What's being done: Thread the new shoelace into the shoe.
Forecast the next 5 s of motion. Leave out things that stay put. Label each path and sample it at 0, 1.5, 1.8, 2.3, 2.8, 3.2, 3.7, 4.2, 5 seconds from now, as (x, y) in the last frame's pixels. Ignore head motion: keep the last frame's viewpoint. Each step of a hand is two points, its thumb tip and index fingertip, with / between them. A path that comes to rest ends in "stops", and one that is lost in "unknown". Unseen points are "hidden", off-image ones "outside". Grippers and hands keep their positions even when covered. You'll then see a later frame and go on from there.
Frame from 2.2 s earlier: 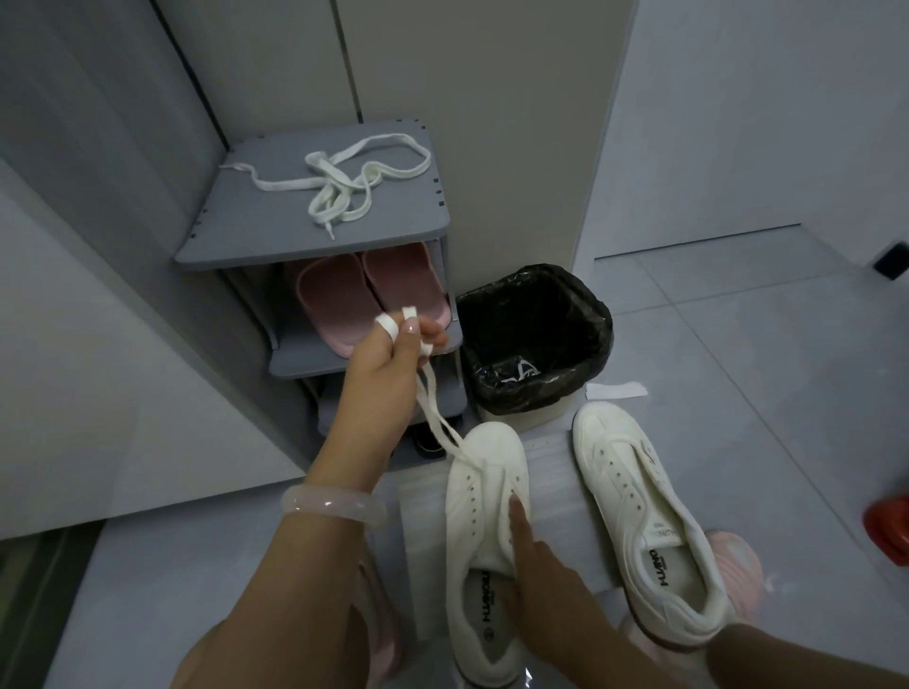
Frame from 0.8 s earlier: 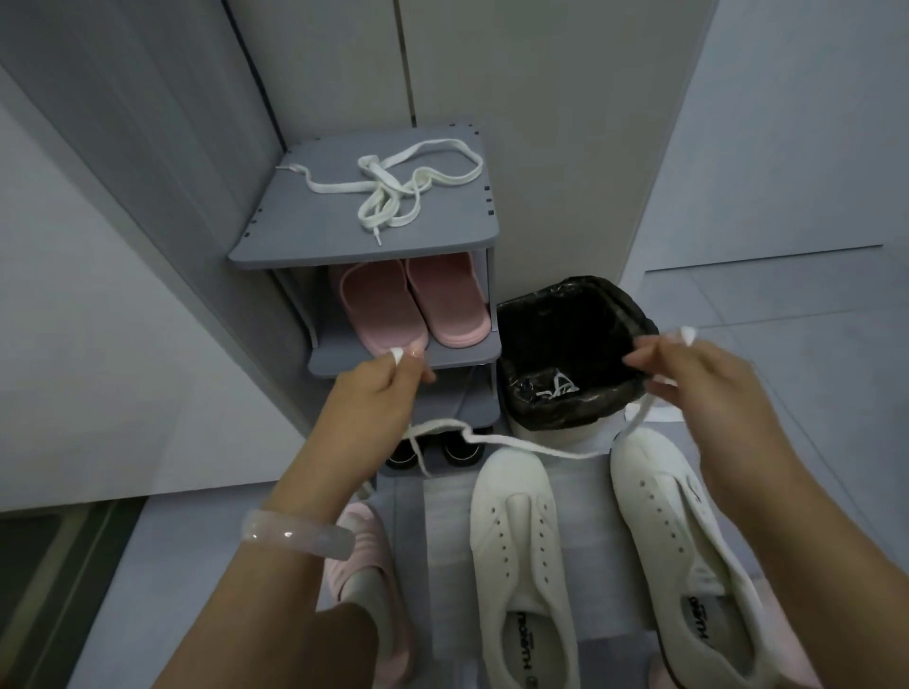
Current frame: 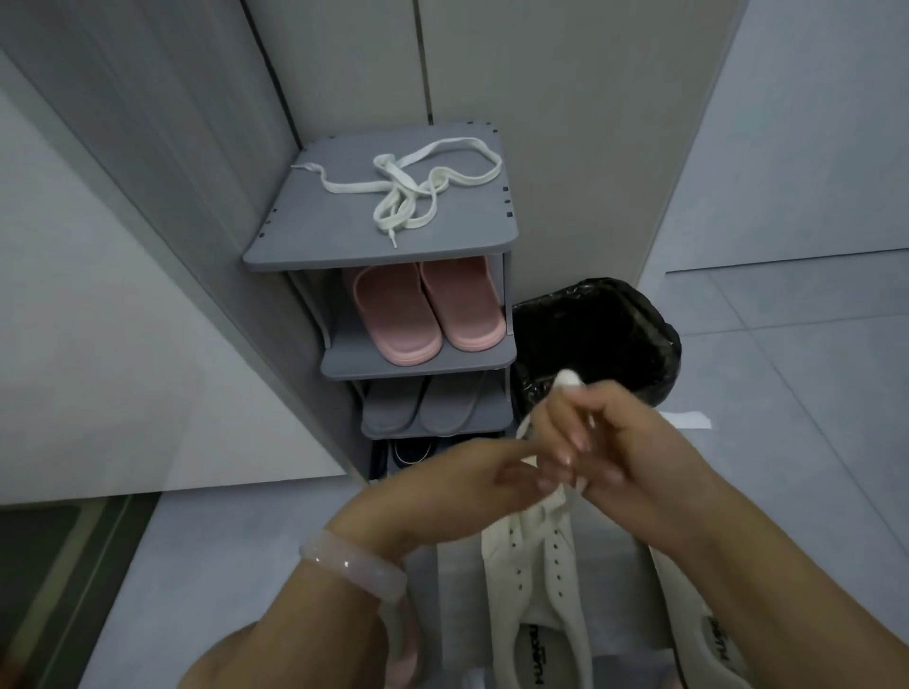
white shoelace: (557, 412) (533, 237) (444, 489) (527, 478) (586, 471) (598, 495) (597, 512) (588, 531) (566, 489)
white sneaker: (534, 585) (534, 585) (534, 585) (534, 585) (534, 585) (534, 585) (534, 585) (534, 585) (542, 604)
left hand: (555, 481)/(574, 483) (350, 322)/(369, 304) (331, 324)/(353, 320) (397, 333)/(412, 335) (448, 383)/(461, 395) (483, 494)/(489, 496) (462, 424)/(471, 427) (509, 502)/(515, 504) (549, 521)/(555, 509)
right hand: (555, 389)/(579, 442) (577, 261)/(532, 257) (535, 407)/(520, 436) (677, 316)/(619, 357) (663, 359)/(625, 388) (605, 389)/(585, 425) (624, 438)/(599, 425) (581, 507)/(567, 508) (568, 497)/(569, 501)

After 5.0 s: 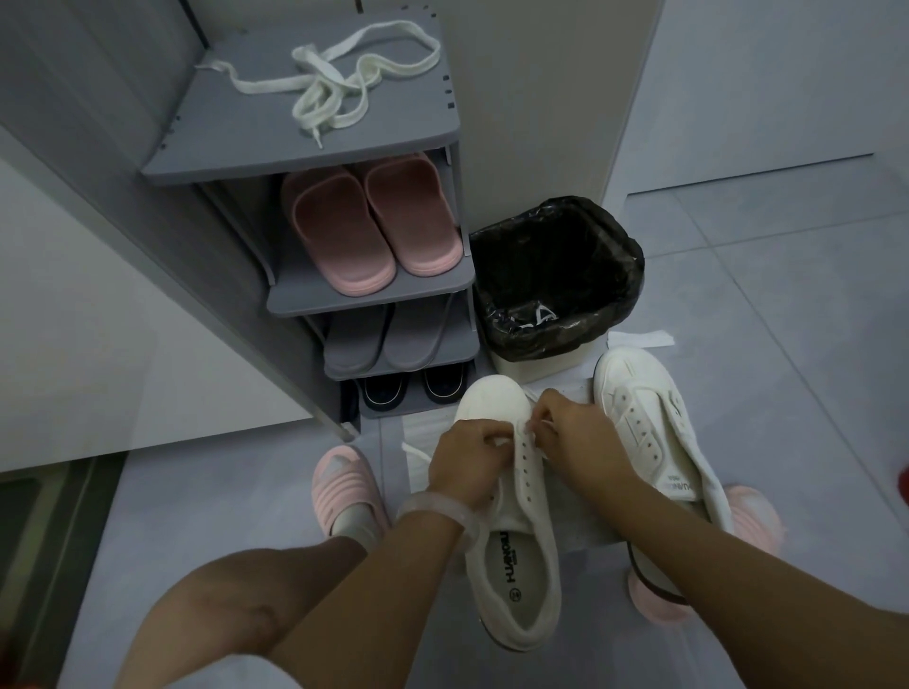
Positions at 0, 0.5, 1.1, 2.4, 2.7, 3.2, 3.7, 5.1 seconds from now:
white shoelace: (531, 405) (535, 403) (496, 420) (525, 397) (529, 400) (531, 400) (533, 401) (482, 435)
left hand: (515, 437)/(521, 426) (506, 431)/(515, 430) (482, 392)/(481, 392) (446, 418)/(465, 410) (443, 453)/(461, 441) (451, 424)/(462, 417) (453, 426)/(465, 427) (483, 446)/(470, 432)
right hand: (533, 412)/(534, 416) (526, 425)/(528, 433) (502, 460)/(505, 402) (514, 426)/(482, 425) (512, 426)/(482, 424) (509, 427)/(481, 424) (509, 427)/(480, 424) (499, 404)/(492, 419)

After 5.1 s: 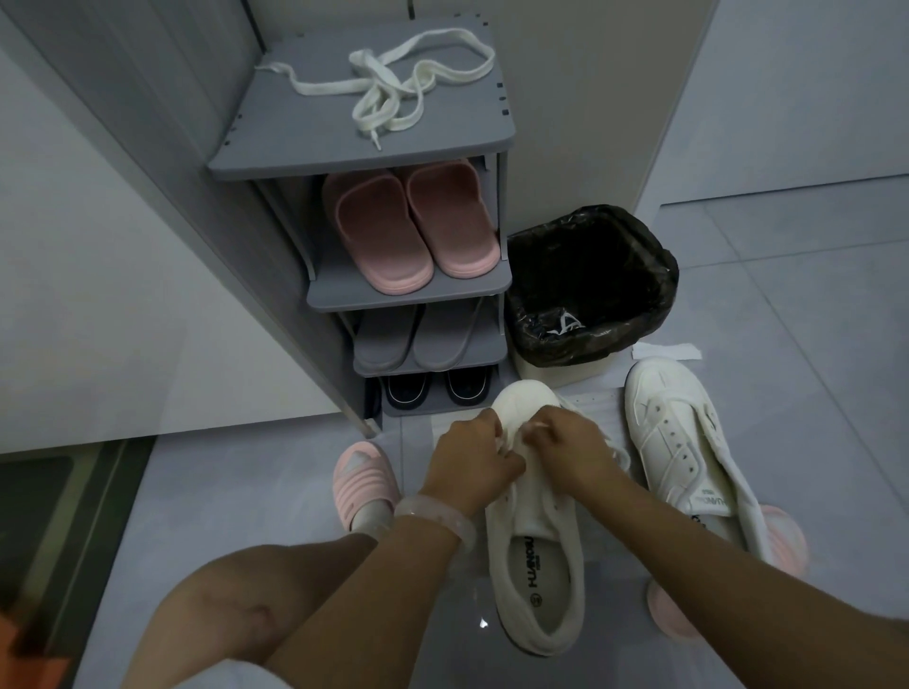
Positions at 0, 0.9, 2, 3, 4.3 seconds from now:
white shoelace: (514, 438) (555, 407) (535, 408) (576, 392) (539, 382)
left hand: (515, 449)/(501, 435) (554, 409)/(566, 441) (545, 410)/(559, 411) (553, 442)/(546, 427) (559, 476)/(563, 472)
right hand: (533, 408)/(525, 423) (553, 376)/(550, 327) (529, 401)/(512, 401) (595, 256)/(576, 267) (553, 329)/(533, 346)

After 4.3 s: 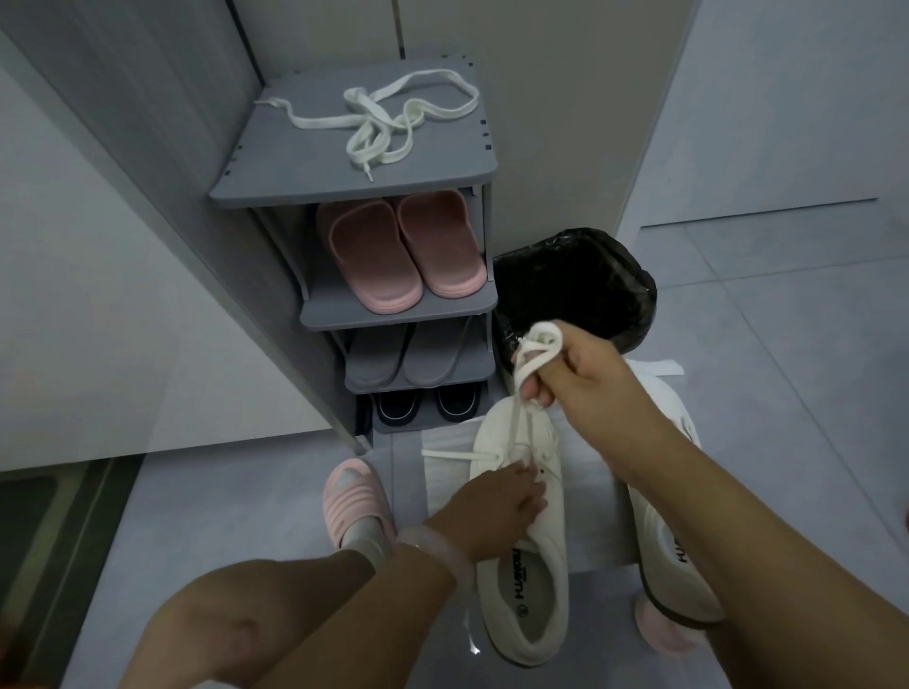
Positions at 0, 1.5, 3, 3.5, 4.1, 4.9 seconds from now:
white shoelace: (521, 398) (542, 404) (555, 402) (688, 242) (668, 371) (551, 405)
left hand: (544, 489)/(548, 485) (534, 530)/(549, 530) (563, 529)/(562, 489) (551, 510)/(562, 487) (567, 468)/(559, 415) (544, 528)/(561, 473)
right hand: (534, 347)/(515, 363) (562, 360)/(548, 374) (571, 362)/(559, 388) (752, 151)/(724, 185) (627, 302)/(618, 299) (552, 402)/(550, 432)

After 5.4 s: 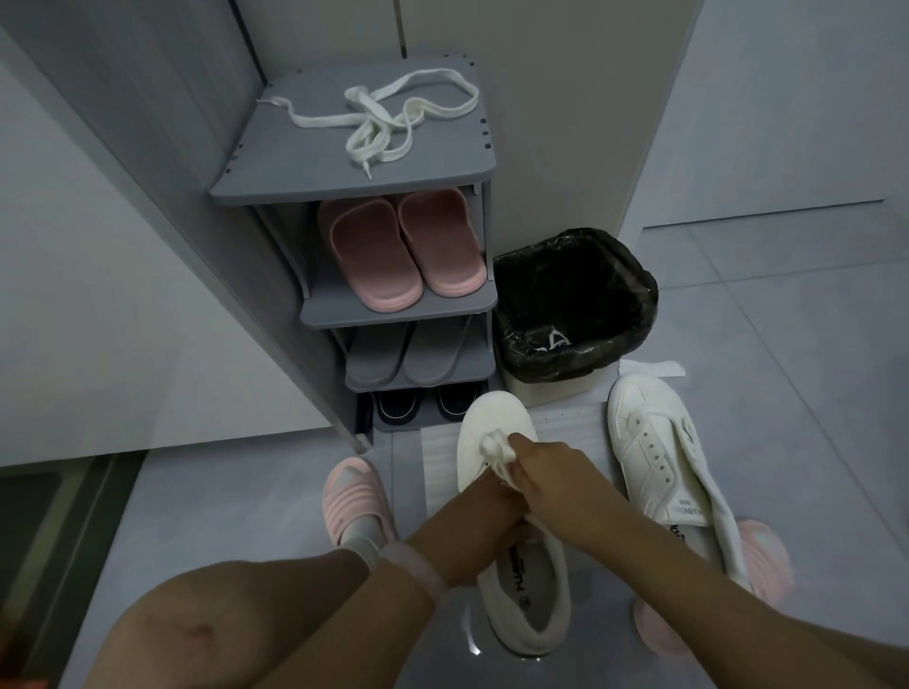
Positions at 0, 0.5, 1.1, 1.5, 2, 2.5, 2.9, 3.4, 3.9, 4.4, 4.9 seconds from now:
white shoelace: (498, 452) (510, 480) (501, 486) (505, 469) (533, 452) (505, 519) (523, 473) (556, 401) (560, 405) (514, 425) (506, 381)
left hand: (538, 507)/(530, 497) (521, 477)/(563, 471) (490, 466)/(485, 453) (500, 428)/(508, 440) (522, 485)/(500, 495) (506, 493)/(494, 474) (507, 456)/(508, 437) (534, 360)/(563, 385) (541, 366)/(568, 377) (391, 345)/(390, 330) (448, 350)/(462, 376)
right hand: (501, 449)/(495, 439) (524, 521)/(511, 516) (524, 567)/(516, 519) (507, 516)/(501, 484) (527, 446)/(511, 451) (516, 547)/(495, 522) (506, 474)/(496, 476) (590, 391)/(580, 360) (502, 419)/(488, 430) (650, 291)/(621, 297) (759, 266)/(767, 277)

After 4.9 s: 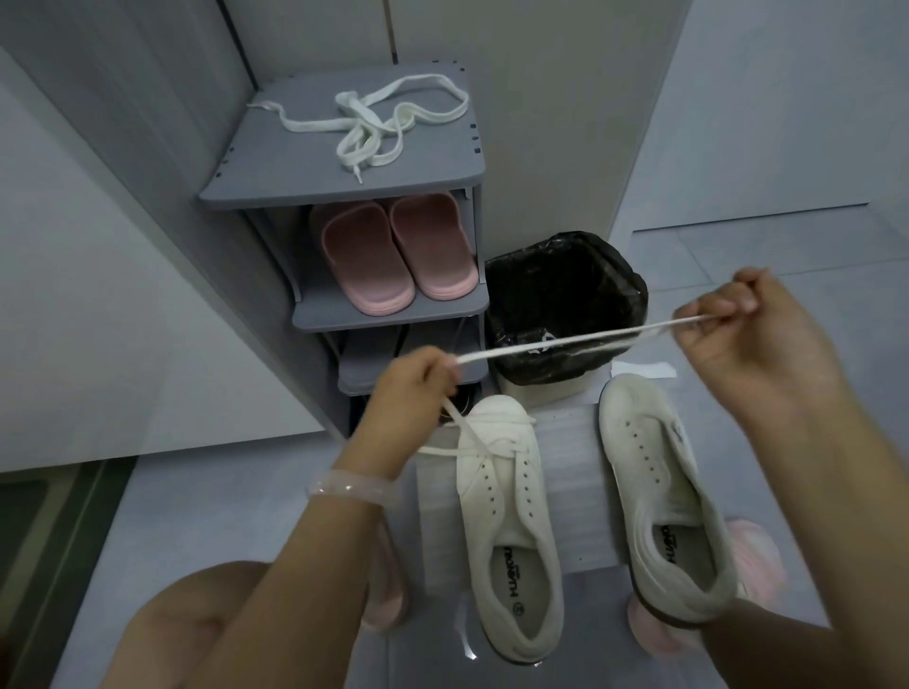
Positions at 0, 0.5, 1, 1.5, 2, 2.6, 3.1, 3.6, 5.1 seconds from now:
white shoelace: (497, 384) (500, 407) (498, 427) (496, 430) (504, 439) (460, 423) (492, 431) (531, 448) (510, 457)
left hand: (439, 353)/(453, 379) (433, 377)/(416, 348) (501, 459)/(516, 451) (509, 458)/(520, 445) (515, 455)/(526, 448) (395, 323)/(410, 331) (504, 483)/(505, 488) (482, 443)/(482, 434) (501, 457)/(496, 454)
right hand: (743, 268)/(751, 279) (713, 300)/(684, 294) (545, 449)/(547, 456) (539, 449)/(530, 437) (534, 449)/(537, 451) (532, 434)/(526, 450) (527, 408)/(518, 413) (612, 400)/(600, 393) (529, 454)/(535, 458)

